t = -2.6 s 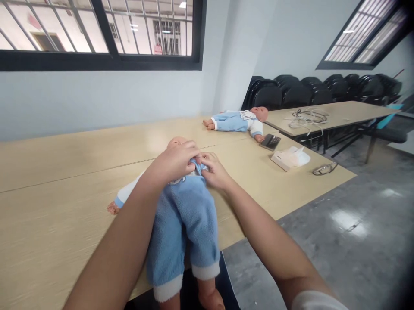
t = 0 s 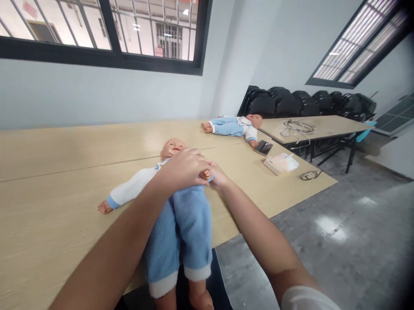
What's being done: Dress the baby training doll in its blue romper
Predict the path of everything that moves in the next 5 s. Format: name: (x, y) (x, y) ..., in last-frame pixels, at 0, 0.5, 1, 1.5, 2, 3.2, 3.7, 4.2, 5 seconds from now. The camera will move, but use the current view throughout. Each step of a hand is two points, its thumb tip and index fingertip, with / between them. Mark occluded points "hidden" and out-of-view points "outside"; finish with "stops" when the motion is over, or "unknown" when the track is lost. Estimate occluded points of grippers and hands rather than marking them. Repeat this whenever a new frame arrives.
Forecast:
baby doll in blue and white romper: (179, 200) (172, 202) (170, 204) (170, 204) (172, 210) (179, 188) (178, 185) (180, 186) (183, 184)
left hand: (207, 180)/(205, 173) (188, 151)/(186, 147) (189, 155)/(189, 150) (195, 176)/(195, 168) (199, 193)/(200, 188) (178, 139)/(176, 133) (187, 145)/(186, 137) (224, 193)/(224, 191) (171, 265)/(175, 253)
right hand: (197, 163)/(198, 166) (204, 166)/(199, 166) (198, 172)/(199, 168) (201, 166)/(198, 164) (198, 170)/(197, 168) (202, 158)/(201, 163) (194, 174)/(194, 172) unknown

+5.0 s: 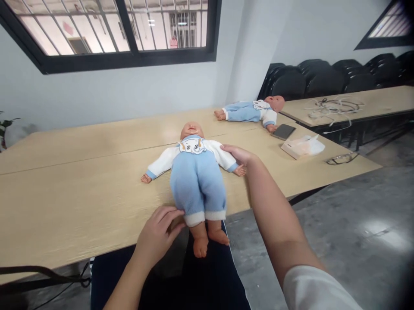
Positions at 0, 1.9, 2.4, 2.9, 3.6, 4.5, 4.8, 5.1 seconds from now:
left hand: (180, 223)/(184, 215) (182, 225)/(179, 232) (182, 225)/(179, 233) (180, 221)/(179, 229) (158, 168)/(154, 161) (179, 147)/(179, 142) (185, 153)/(185, 140) (174, 150)/(176, 148)

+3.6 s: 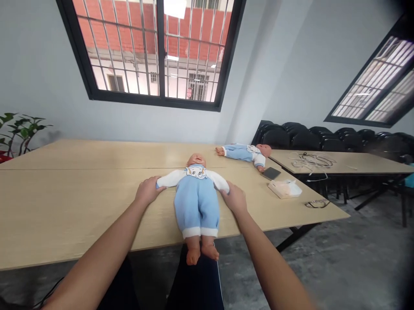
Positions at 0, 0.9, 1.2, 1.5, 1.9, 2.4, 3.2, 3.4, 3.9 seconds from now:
left hand: (166, 185)/(163, 179) (188, 170)/(188, 167) (191, 176)/(192, 166) (182, 173)/(183, 171) (181, 174)/(184, 167) (183, 173)/(186, 168) (190, 181)/(193, 177) (189, 180)/(192, 174) (178, 174)/(177, 173)
right hand: (222, 189)/(226, 182) (207, 172)/(204, 169) (204, 175)/(200, 173) (210, 174)/(210, 177) (210, 174)/(210, 177) (218, 172)/(217, 169) (204, 178)/(199, 173) (206, 177)/(201, 172) (211, 176)/(209, 175)

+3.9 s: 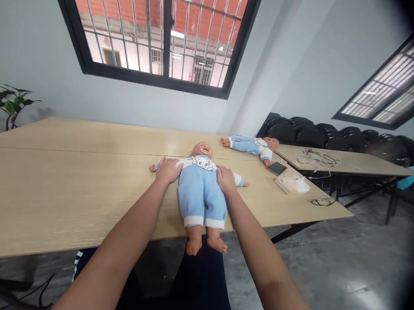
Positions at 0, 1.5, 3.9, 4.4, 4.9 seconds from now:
baby doll in blue and white romper: (201, 181) (202, 181) (174, 171) (164, 163) (149, 155)
left hand: (183, 163)/(181, 162) (193, 216)/(192, 191) (112, 179)/(122, 175) (113, 163)/(115, 160) (94, 156)/(94, 158)
right hand: (218, 168)/(215, 166) (225, 223)/(221, 213) unknown

